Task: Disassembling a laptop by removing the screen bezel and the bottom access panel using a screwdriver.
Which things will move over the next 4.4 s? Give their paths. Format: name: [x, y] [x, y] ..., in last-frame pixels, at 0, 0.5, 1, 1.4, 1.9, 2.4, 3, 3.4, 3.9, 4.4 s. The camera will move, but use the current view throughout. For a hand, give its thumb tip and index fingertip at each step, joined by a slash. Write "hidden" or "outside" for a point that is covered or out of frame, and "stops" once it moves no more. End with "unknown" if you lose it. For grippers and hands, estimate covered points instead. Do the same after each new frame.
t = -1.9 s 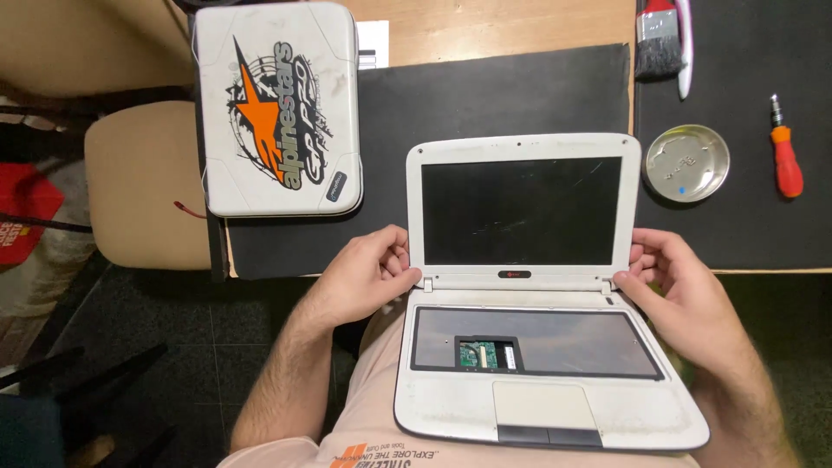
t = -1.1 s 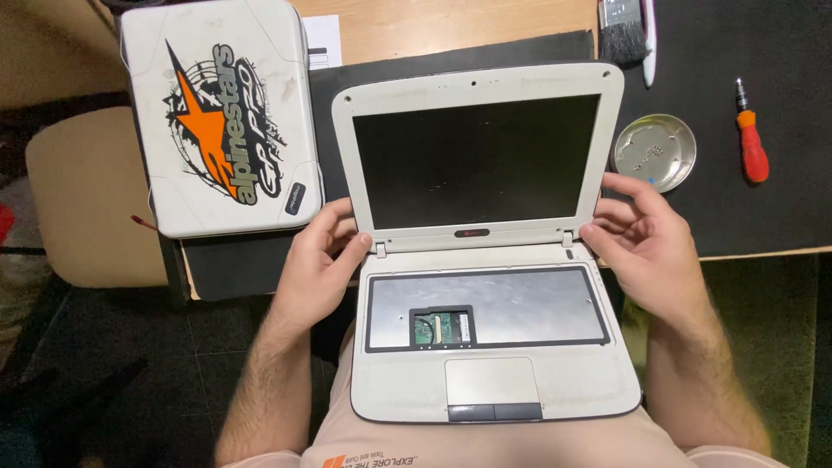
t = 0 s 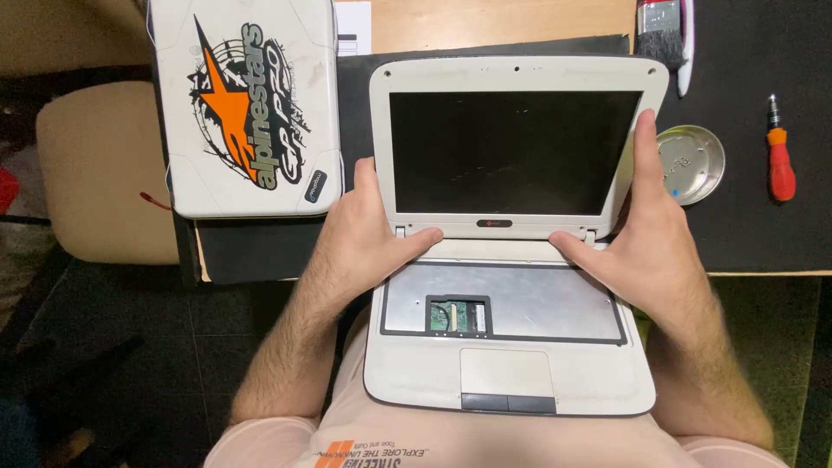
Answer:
left hand: [437, 234]/[383, 182] [440, 239]/[385, 176] [443, 238]/[382, 156] [455, 234]/[365, 134] [395, 219]/[405, 190] [388, 192]/[402, 170] [383, 171]/[394, 132] [384, 154]/[401, 122] [382, 131]/[401, 98] [387, 108]/[406, 75]
right hand: [559, 237]/[654, 110] [541, 241]/[649, 112] [560, 245]/[681, 118] [534, 238]/[647, 99] [604, 223]/[613, 173] [626, 189]/[609, 168] [622, 180]/[607, 157] [639, 145]/[629, 112] [646, 137]/[640, 101] [662, 107]/[654, 63]

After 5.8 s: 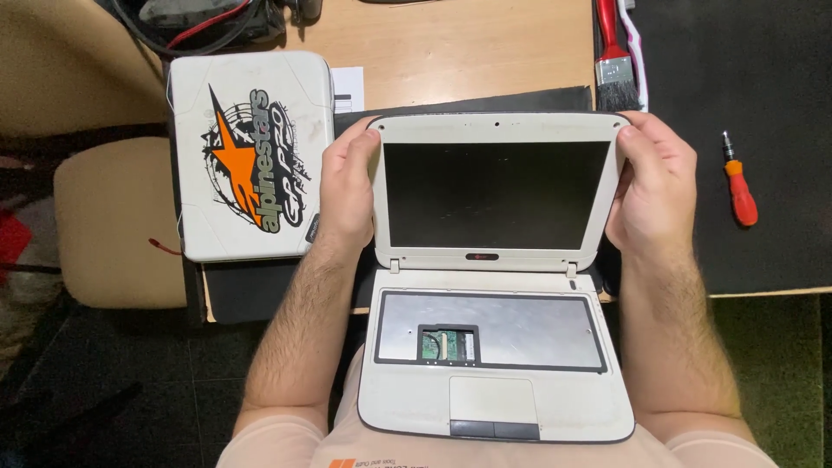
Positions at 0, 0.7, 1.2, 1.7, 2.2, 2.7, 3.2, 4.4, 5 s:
white laptop: [491, 274] [491, 302] [491, 301] [489, 301] [489, 303] [491, 297] [492, 288] [492, 270] [491, 268]
left hand: [373, 132]/[397, 119] [405, 202]/[405, 194] [472, 186]/[470, 174] [495, 176]/[487, 182] [487, 180]/[485, 183] [422, 190]/[393, 175] [360, 208]/[392, 183] [394, 252]/[382, 189] [386, 253]/[369, 195]
right hand: [622, 132]/[603, 124] [644, 204]/[627, 184] [576, 176]/[574, 173] [577, 174]/[576, 178] [572, 177]/[570, 181] [616, 173]/[627, 156] [620, 201]/[618, 169] [569, 257]/[643, 156] [585, 257]/[623, 178]

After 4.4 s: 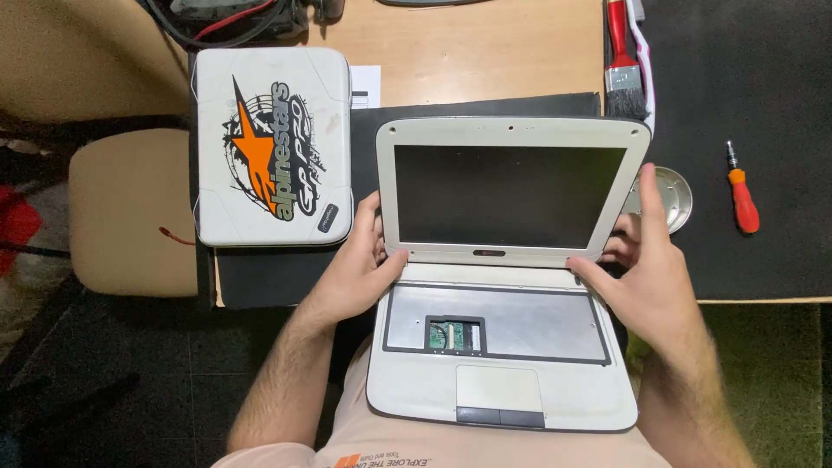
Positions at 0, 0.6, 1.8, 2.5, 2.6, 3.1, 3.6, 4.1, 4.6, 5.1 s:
white laptop: [501, 270] [499, 269] [494, 318] [495, 319] [495, 319] [497, 320] [496, 318] [496, 318] [486, 318] [486, 319]
red and orange screwdriver: [741, 191] [741, 191] [741, 191] [741, 191] [741, 191] [741, 191] [741, 191] [741, 191] [741, 191] [807, 197]
left hand: [405, 249]/[396, 188] [396, 250]/[383, 194] [397, 302]/[391, 236] [398, 348]/[401, 222] [391, 346]/[402, 220] [386, 355]/[403, 221] [467, 303]/[492, 195] [469, 311]/[496, 197] [513, 212]/[526, 193] [548, 234]/[571, 193]
right hand: [576, 262]/[652, 166] [591, 262]/[631, 186] [573, 310]/[586, 232] [581, 330]/[569, 243] [588, 342]/[566, 244] [597, 351]/[563, 237] [524, 309]/[514, 224] [518, 311]/[501, 207] [749, 204]/[763, 193] [818, 186]/[809, 187]

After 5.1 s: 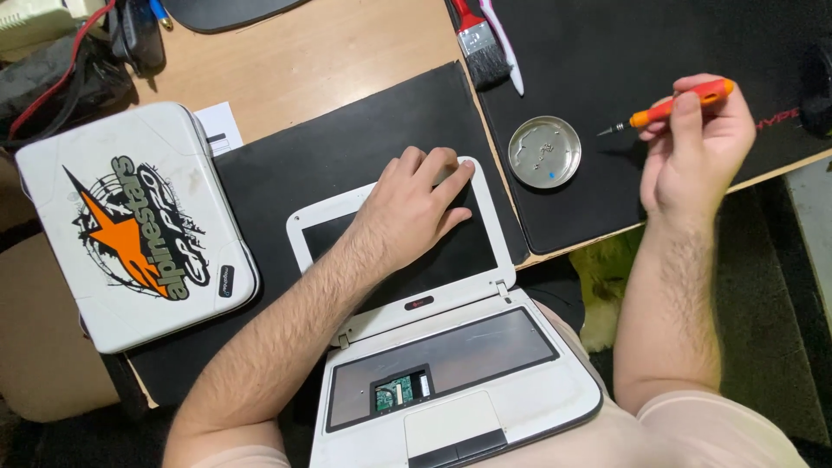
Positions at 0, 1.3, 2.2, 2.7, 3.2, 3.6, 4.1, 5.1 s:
red and orange screwdriver: [671, 107] [581, 136] [508, 155] [503, 156] [479, 148] [472, 157] [468, 157] hidden
left hand: [463, 212]/[466, 167] [461, 203]/[455, 181] [460, 203]/[457, 183] [459, 204]/[454, 185] [460, 203]/[459, 176] [461, 207]/[464, 176] stops
right hand: [683, 88]/[680, 89] [583, 125]/[614, 99] [502, 143]/[520, 129] [498, 143]/[515, 129] [473, 150]/[471, 122] [491, 156]/[496, 146] [469, 155]/[509, 151] [465, 145]/[514, 147]

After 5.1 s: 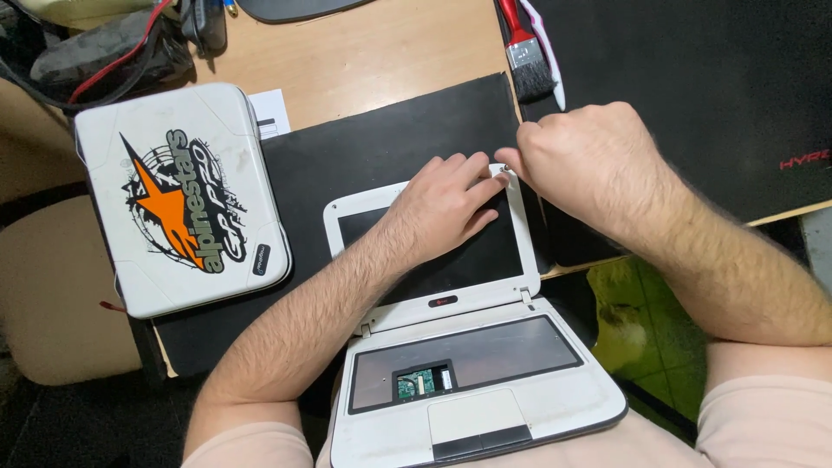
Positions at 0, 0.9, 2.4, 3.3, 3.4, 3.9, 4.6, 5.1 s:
red and orange screwdriver: hidden [514, 164] hidden hidden hidden hidden [549, 175] [569, 267]
left hand: [492, 210]/[501, 181] [490, 210]/[500, 182] [494, 212]/[499, 181] [493, 213]/[496, 184] [493, 214]/[495, 186] [493, 212]/[498, 181] [456, 238]/[461, 207] [356, 326]/[333, 270]
right hand: [504, 152]/[551, 159] [514, 138]/[554, 154] [512, 156]/[523, 151] [513, 166]/[520, 162] [513, 160]/[524, 159] [521, 159]/[527, 159] [545, 183]/[533, 155] [592, 268]/[550, 233]

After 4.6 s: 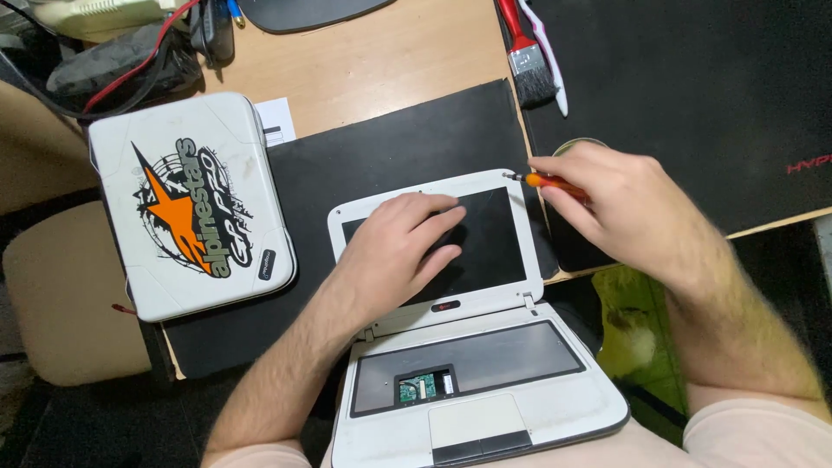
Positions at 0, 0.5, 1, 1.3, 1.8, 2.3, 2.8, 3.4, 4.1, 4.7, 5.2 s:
white laptop: [455, 320] [458, 326] [457, 327] [426, 239] [418, 210] [425, 205] [421, 207] stops
red and orange screwdriver: [549, 183] [570, 275] [635, 281] [596, 204] [556, 192] [546, 215] [557, 234] [556, 235] [541, 237] [546, 240] [544, 225]
left hand: [456, 246]/[462, 215] [357, 333]/[335, 277] [361, 391]/[306, 291] [346, 280]/[286, 204] [353, 244]/[342, 214] [363, 250]/[356, 234] [422, 293]/[374, 228] [447, 303]/[373, 201] [408, 295]/[385, 294] [414, 293]/[397, 288] [414, 291]/[388, 291]
right hand: [545, 191]/[533, 163] [593, 276]/[551, 240] [656, 284]/[609, 298] [609, 211]/[575, 185] [559, 212]/[537, 160] [545, 228]/[555, 206] [543, 228]/[554, 225] [538, 230]/[552, 226] [541, 239]/[532, 230] [546, 249]/[567, 231] [565, 227]/[541, 193]

